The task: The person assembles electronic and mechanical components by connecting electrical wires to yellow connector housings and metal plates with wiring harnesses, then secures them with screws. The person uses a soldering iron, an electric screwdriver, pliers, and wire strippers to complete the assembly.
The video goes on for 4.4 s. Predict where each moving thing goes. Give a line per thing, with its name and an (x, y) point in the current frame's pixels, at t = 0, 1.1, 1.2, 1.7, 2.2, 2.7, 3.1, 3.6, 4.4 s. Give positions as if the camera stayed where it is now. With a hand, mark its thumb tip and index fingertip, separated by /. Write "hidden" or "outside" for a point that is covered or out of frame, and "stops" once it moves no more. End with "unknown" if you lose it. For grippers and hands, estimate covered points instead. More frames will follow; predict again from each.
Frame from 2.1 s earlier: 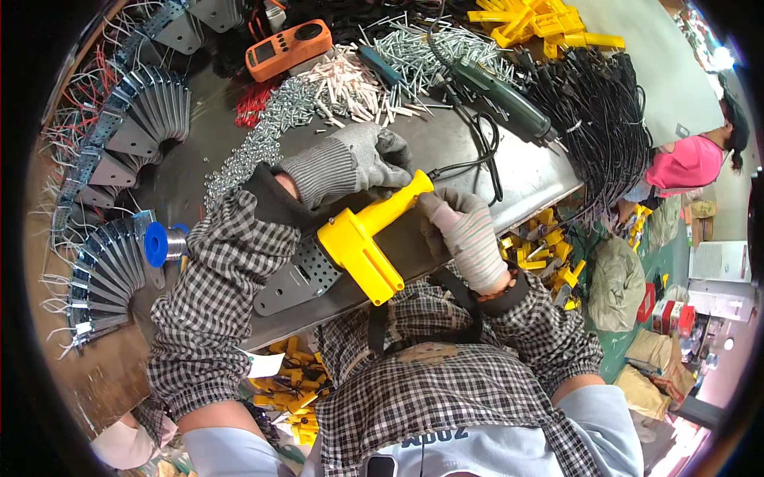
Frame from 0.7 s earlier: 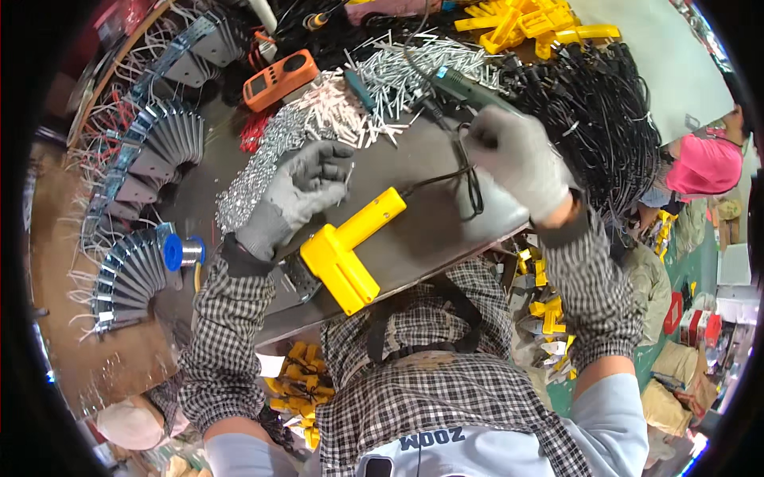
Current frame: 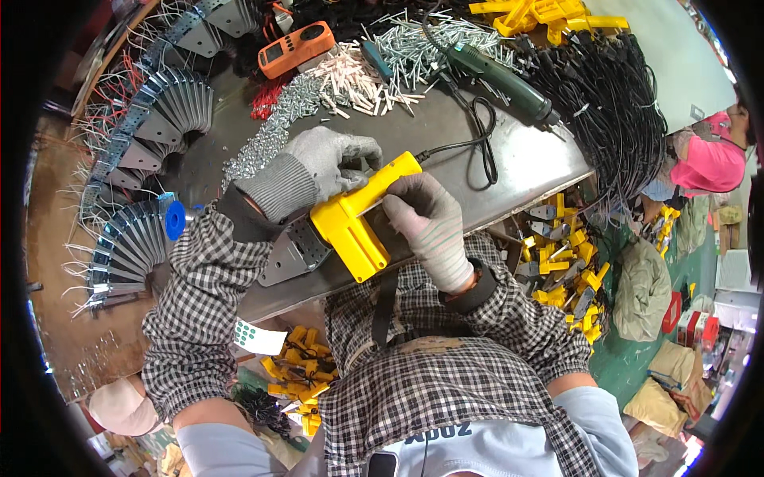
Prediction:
yellow-handled tool with metal plate and cord: (343, 222) (357, 237) (357, 238) (362, 247) (368, 245) (365, 239) (378, 231) (385, 231) (380, 221)
dark green electric screwdriver: (503, 83) (554, 69) (523, 67) (374, 48) (463, 103) (465, 122) (339, 299) (385, 273) (256, 356)
left hand: (360, 179)/(371, 162) (395, 202)/(386, 169) (395, 200)/(388, 170) (404, 203)/(381, 185) (400, 202)/(392, 180) (384, 219)/(372, 191) (381, 196)/(362, 180) stops
right hand: (388, 201)/(388, 197) (519, 51)/(520, 23) (474, 61)/(483, 37) (368, 142)/(353, 108) (380, 118)/(391, 78) (421, 130)/(425, 104) (401, 340)/(378, 260) (378, 235)/(391, 210) (319, 339)/(317, 301)

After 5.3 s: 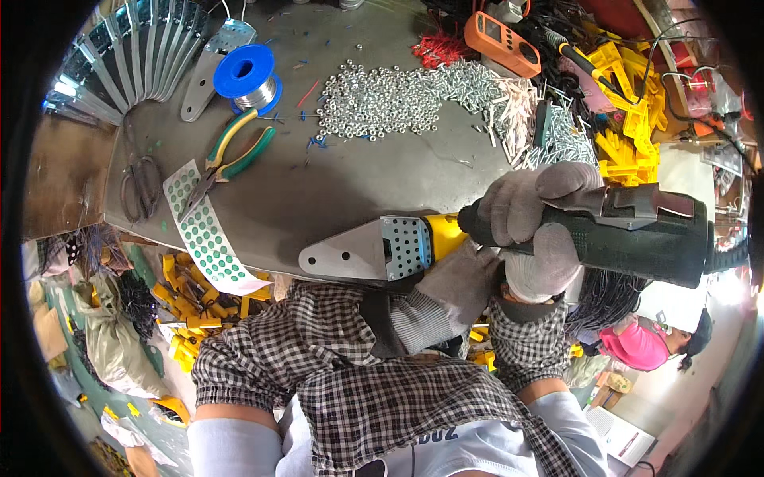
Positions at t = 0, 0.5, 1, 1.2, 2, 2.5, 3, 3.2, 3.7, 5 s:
yellow-handled tool with metal plate and cord: (439, 236) (443, 235) (439, 227) (440, 238) (428, 231) stops
dark green electric screwdriver: (591, 233) (600, 235) (611, 200) (619, 246) (558, 213) (557, 213) (556, 213) (558, 216) (560, 220) (567, 228)
left hand: (488, 288)/(498, 263) (488, 292)/(496, 274) (474, 308)/(500, 277) (422, 259)/(423, 201) (396, 238)/(407, 195) (403, 118)/(402, 117) (390, 201)/(403, 196) (399, 221)/(403, 212) (394, 218)/(397, 208) (413, 161)/(413, 147)
right hand: (576, 248)/(562, 183) (551, 253)/(541, 199) (553, 245)/(544, 152) (676, 252)/(659, 201) (589, 195)/(576, 194) (591, 196)/(577, 194) (589, 197)/(576, 196) (592, 199)/(579, 198) (593, 205)/(581, 204) (598, 214)/(585, 210)

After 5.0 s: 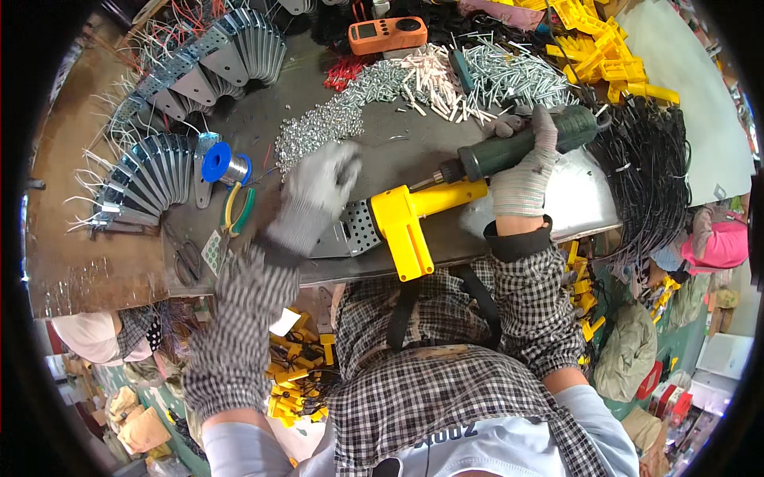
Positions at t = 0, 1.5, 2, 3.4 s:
dark green electric screwdriver: (523, 144) (528, 177) (525, 177) (592, 114)
left hand: (355, 167)/(353, 157) (363, 238)/(362, 230) (364, 238)/(360, 235) (356, 244)/(325, 192)
right hand: (544, 109)/(529, 115) (553, 145)/(536, 147) (553, 146)/(536, 148) (587, 137)/(600, 133)

